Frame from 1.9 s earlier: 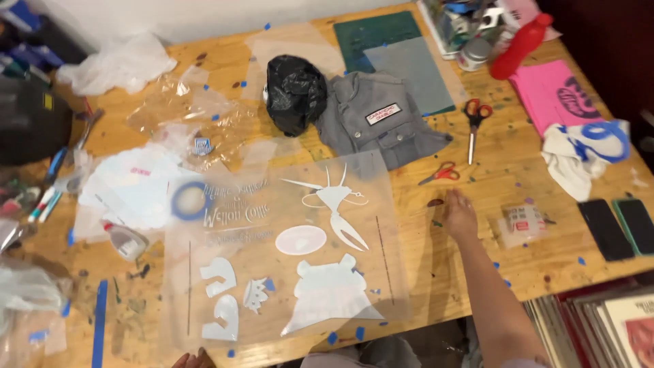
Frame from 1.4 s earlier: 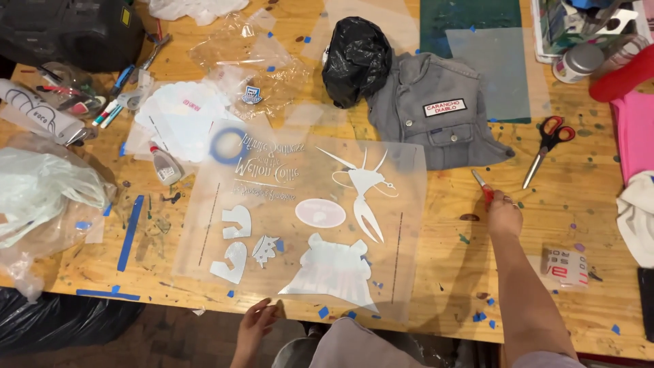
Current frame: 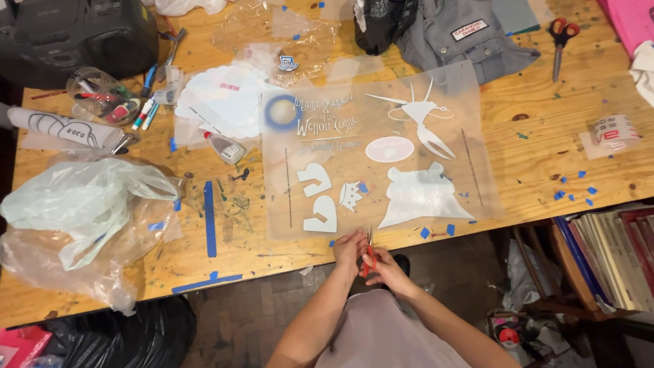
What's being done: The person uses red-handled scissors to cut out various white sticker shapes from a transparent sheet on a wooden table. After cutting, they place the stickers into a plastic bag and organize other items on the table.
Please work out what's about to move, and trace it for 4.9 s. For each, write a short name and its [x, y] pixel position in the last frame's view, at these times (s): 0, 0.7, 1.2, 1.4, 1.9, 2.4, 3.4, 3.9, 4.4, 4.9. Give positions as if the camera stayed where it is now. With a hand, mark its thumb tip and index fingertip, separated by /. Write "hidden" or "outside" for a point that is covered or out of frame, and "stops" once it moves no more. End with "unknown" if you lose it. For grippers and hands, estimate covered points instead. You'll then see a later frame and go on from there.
small red-handled scissors: [369, 254] [366, 252] [367, 244] [372, 243] [377, 238] [370, 216] [352, 186] [355, 190] [362, 189] [351, 171]
large transparent sheet with white bear, oval and bird shapes: [378, 162] [372, 160] [373, 158] [371, 157] [373, 158] [369, 163] [348, 163] [353, 163] stops
left hand: [364, 227]/[360, 232] [366, 230]/[365, 235] [364, 229]/[365, 235] [368, 229]/[368, 236] [373, 228]/[371, 233] [367, 233]/[362, 239] [349, 243]/[349, 245] [354, 208]/[335, 193] [349, 194]/[345, 189] [350, 190]/[349, 187]
right hand: [360, 253]/[364, 253] [354, 250]/[360, 251] [357, 244]/[373, 236] [360, 244]/[378, 233] [369, 236]/[373, 231] [360, 215]/[364, 214] [355, 195]/[358, 194] [355, 204]/[353, 202] [362, 205]/[362, 204] [357, 187]/[356, 185]

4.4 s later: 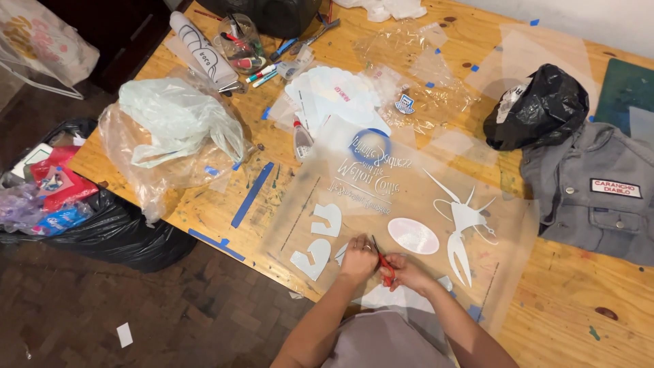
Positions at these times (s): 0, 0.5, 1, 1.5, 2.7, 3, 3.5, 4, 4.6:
small red-handled scissors: [383, 262] [387, 243] [376, 219] [360, 210] [322, 161] [365, 245] [273, 293] [270, 290] [266, 286]
large transparent sheet with white bear, oval and bird shapes: [404, 229] [399, 226] [399, 213] [393, 214] [413, 225] stops
transparent piece with white crown and two U shapes: hidden hidden hidden hidden [326, 234] [328, 240] [328, 232] [312, 241] [318, 249]
left hand: [372, 250]/[372, 242] [376, 247]/[376, 244] [371, 246]/[373, 243] [366, 244]/[370, 244] [360, 231]/[361, 227] [281, 231]/[288, 225] [286, 251]/[288, 237] [265, 261]/[244, 238] [277, 269]/[272, 271]
right hand: [376, 268]/[378, 266] [382, 251]/[384, 245] [374, 230]/[373, 224] [360, 218]/[355, 213] [318, 171]/[319, 157] [358, 258]/[360, 244] [266, 292]/[272, 298] [260, 289]/[269, 288] [253, 284]/[263, 286]

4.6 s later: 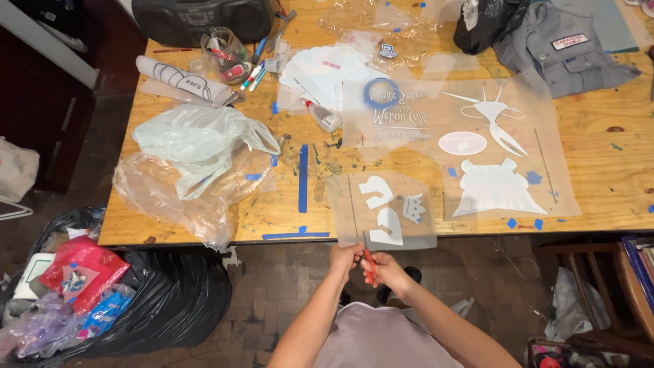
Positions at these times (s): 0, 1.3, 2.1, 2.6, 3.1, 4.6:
small red-handled scissors: [368, 258] [366, 247] [352, 193] [394, 193] [428, 205] [407, 209]
transparent piece with white crown and two U shapes: [386, 210] [387, 214] [388, 209] [396, 206] [381, 206] [637, 165]
narrow transparent offcut strip: hidden hidden [338, 210] [317, 192] [309, 187] [309, 187]
left hand: [364, 243]/[360, 248] [363, 246]/[362, 251] [356, 245]/[357, 252] [329, 217]/[343, 253] [350, 225]/[354, 232] [413, 209]/[399, 202]
right hand: [359, 260]/[362, 262] [360, 248]/[361, 253] [343, 194]/[347, 201] [387, 202]/[390, 186] [437, 221]/[429, 212] [515, 219]/[509, 206]

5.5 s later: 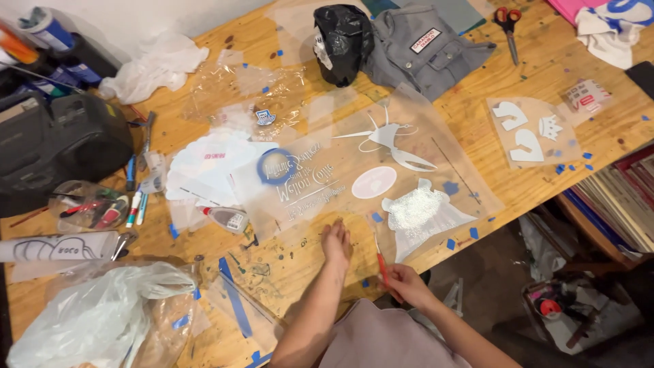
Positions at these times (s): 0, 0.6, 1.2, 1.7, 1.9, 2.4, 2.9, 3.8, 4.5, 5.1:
small red-handled scissors: [382, 265] [359, 241] [356, 236] [351, 229] [350, 227] [352, 224] [354, 214] [351, 216] [355, 214] [357, 201]
left hand: [338, 223]/[327, 227] [276, 226]/[248, 236] [313, 221]/[307, 221] [345, 208]/[344, 215] [348, 210]/[347, 214] [349, 209]/[349, 218] [346, 213]/[344, 218] [346, 210]/[342, 216] [349, 200]/[355, 212] [350, 207]/[349, 215]
right hand: [378, 275]/[377, 278] [357, 242]/[356, 255] [357, 242]/[355, 249] [345, 229]/[345, 235] [344, 230]/[343, 238] [344, 223]/[348, 232] [351, 209]/[356, 222] [346, 210]/[346, 221] [351, 210]/[353, 221] [357, 206]/[357, 209]

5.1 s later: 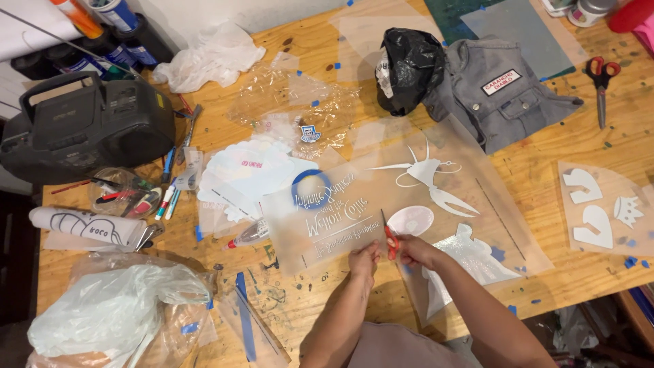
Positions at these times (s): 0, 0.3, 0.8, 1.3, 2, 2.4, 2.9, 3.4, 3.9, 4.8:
small red-handled scissors: [389, 236] [385, 224] [370, 196] [359, 171] [403, 222] [373, 286] [376, 297] [373, 311] stops
large transparent sheet with white bear, oval and bird shapes: [411, 211] [406, 207] [403, 203] [441, 214] stops
transparent piece with white lettering: hidden hidden [320, 219] [321, 217] [354, 270] [321, 260] [315, 262] [290, 271] [308, 262] [316, 264]
left hand: [380, 239]/[377, 247] [377, 240]/[374, 248] [375, 244]/[370, 258] [375, 245]/[371, 259] [320, 324]/[316, 308] [261, 260]/[272, 249] [322, 312]/[308, 300] [334, 281]/[329, 285] [356, 268]/[354, 275] [368, 281]/[362, 283]
right hand: [389, 242]/[387, 243] [381, 231]/[385, 236] [368, 203]/[371, 205] [356, 175]/[356, 179] [397, 235]/[407, 228] [363, 296]/[366, 288] [365, 309]/[369, 309] [366, 319]/[368, 317] [364, 308]/[375, 312] [367, 314]/[377, 320]

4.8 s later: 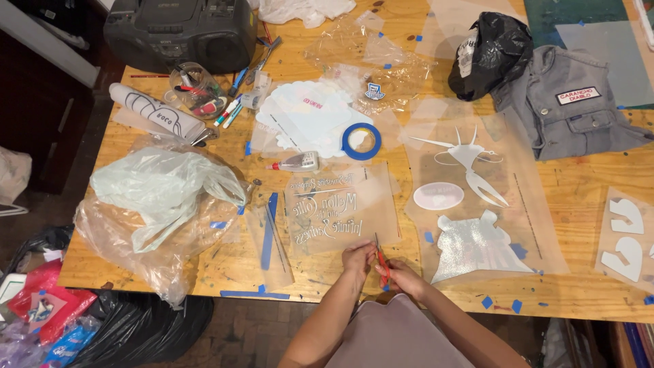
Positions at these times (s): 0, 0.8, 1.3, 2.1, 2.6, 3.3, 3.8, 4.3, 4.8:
small red-handled scissors: [381, 260] [381, 232] [378, 212] [385, 217] [395, 233] [395, 233] [395, 233] [385, 235] [478, 294]
transparent piece with white lettering: [335, 210] [338, 219] [333, 230] [326, 214] [461, 212] outside [628, 237] stops
left hand: [378, 240]/[371, 242] [381, 261]/[374, 256] [376, 273]/[373, 268] [345, 241]/[331, 251] [481, 272]/[476, 258] [556, 275]/[540, 258] [414, 251]/[395, 232] [392, 244]/[386, 247] [415, 220]/[432, 188]
right hand: [371, 262]/[378, 272] [372, 231]/[375, 240] [368, 211]/[380, 225] [379, 231]/[381, 230] [508, 222]/[492, 210] outside/[646, 283] [560, 261]/[555, 262] [404, 253]/[395, 257] [455, 284]/[454, 294]

